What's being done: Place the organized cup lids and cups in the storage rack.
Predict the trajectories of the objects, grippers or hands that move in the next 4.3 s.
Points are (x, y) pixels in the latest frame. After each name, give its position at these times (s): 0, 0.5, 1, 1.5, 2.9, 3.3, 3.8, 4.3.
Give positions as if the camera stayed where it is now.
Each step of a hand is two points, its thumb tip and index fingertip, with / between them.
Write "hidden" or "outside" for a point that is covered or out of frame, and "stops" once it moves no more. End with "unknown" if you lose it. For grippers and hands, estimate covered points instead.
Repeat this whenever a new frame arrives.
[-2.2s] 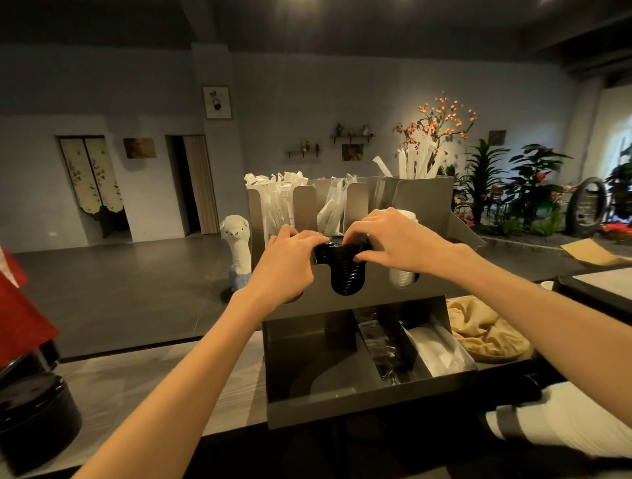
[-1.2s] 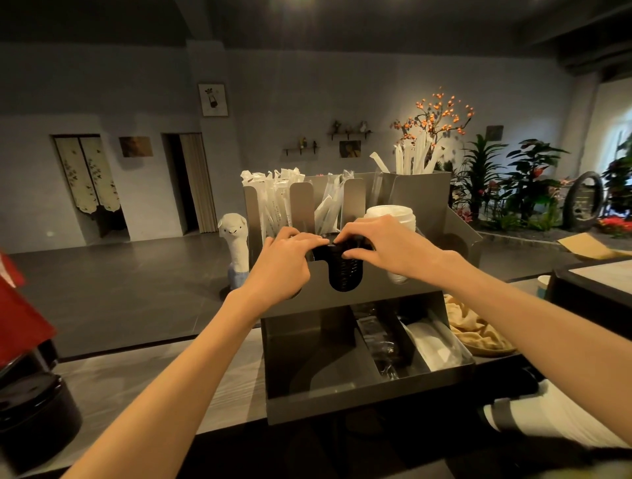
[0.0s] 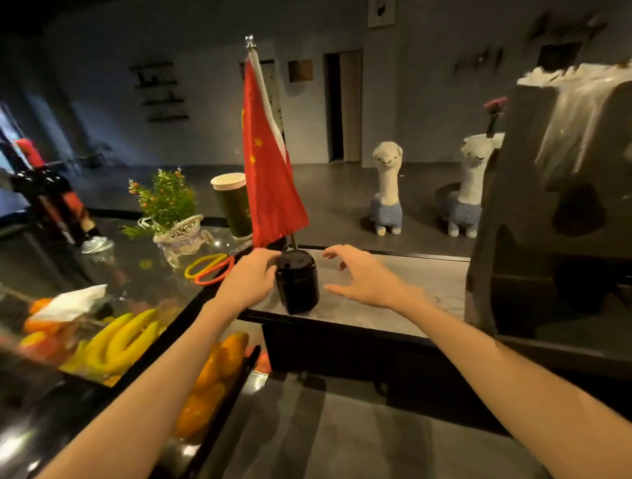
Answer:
stack of black cup lids: (297, 281) (290, 278) (298, 276) (382, 178) (583, 138) (598, 110) (585, 107) (561, 94)
left hand: (274, 267)/(280, 254) (268, 263)/(273, 252) (273, 255)/(286, 277) (370, 149)/(367, 171) (527, 129)/(539, 133) (578, 79)/(548, 109) (550, 73)/(555, 108) (519, 104)/(548, 102)
right hand: (325, 288)/(322, 256) (285, 303)/(298, 257) (281, 302)/(303, 251) (359, 209)/(390, 137) (575, 152)/(576, 82) (583, 121)/(599, 48) (573, 111)/(615, 42) (548, 95)/(608, 19)

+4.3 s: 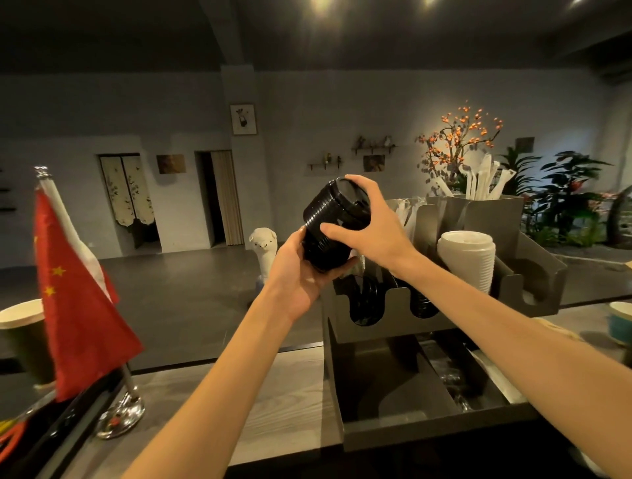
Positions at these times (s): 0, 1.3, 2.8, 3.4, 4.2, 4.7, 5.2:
stack of black cup lids: (335, 223) (323, 214) (282, 249) (264, 325) (294, 253) (357, 248) (362, 251)
left hand: (309, 230)/(330, 227) (295, 224)/(296, 204) (272, 228)/(281, 235) (260, 302)/(271, 307) (283, 226)/(295, 237) (325, 232)/(340, 253) (322, 248)/(332, 259)
right hand: (323, 227)/(346, 178) (315, 212)/(336, 181) (361, 300)/(360, 277) (354, 302)/(363, 288) (316, 269)/(298, 210) (363, 277)/(345, 219) (370, 277)/(344, 226)

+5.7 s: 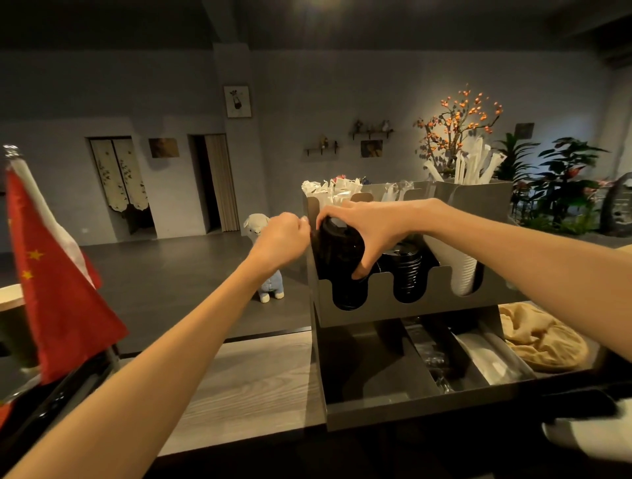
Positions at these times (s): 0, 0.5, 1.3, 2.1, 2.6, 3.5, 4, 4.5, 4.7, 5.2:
stack of black cup lids: (342, 252) (342, 267) (346, 270) (346, 275) (345, 275) (351, 278) stops
left hand: (303, 218)/(302, 246) (303, 226)/(310, 231) (311, 261)/(330, 252) (301, 260)/(328, 250) (292, 260)/(319, 247) (298, 271)/(331, 245) (325, 266)/(345, 251) (404, 245)/(410, 231) (435, 241)/(445, 213) (422, 247)/(437, 216)
right hand: (352, 273)/(320, 226) (351, 294)/(319, 241) (347, 269)/(332, 244) (341, 263)/(339, 242) (348, 273)/(342, 251) (382, 260)/(379, 234) (408, 269)/(403, 254) (463, 227)/(462, 209) (475, 242)/(471, 224) (470, 239)/(469, 225)

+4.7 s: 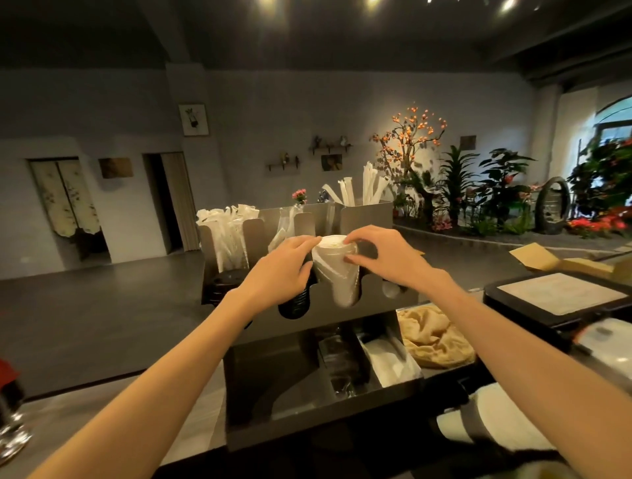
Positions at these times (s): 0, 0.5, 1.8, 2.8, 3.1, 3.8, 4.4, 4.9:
left hand: (310, 261)/(320, 234) (305, 266)/(320, 237) (256, 279)/(283, 265) (204, 286)/(230, 269) (224, 302)/(232, 274) (222, 312)/(207, 281) (227, 312)/(216, 297) (217, 298)/(216, 272)
right hand: (348, 259)/(347, 243) (344, 257)/(346, 243) (307, 287)/(292, 270) (247, 300)/(239, 279) (254, 296)/(244, 276) (249, 303)/(242, 274) (243, 300)/(233, 275) (251, 285)/(240, 277)

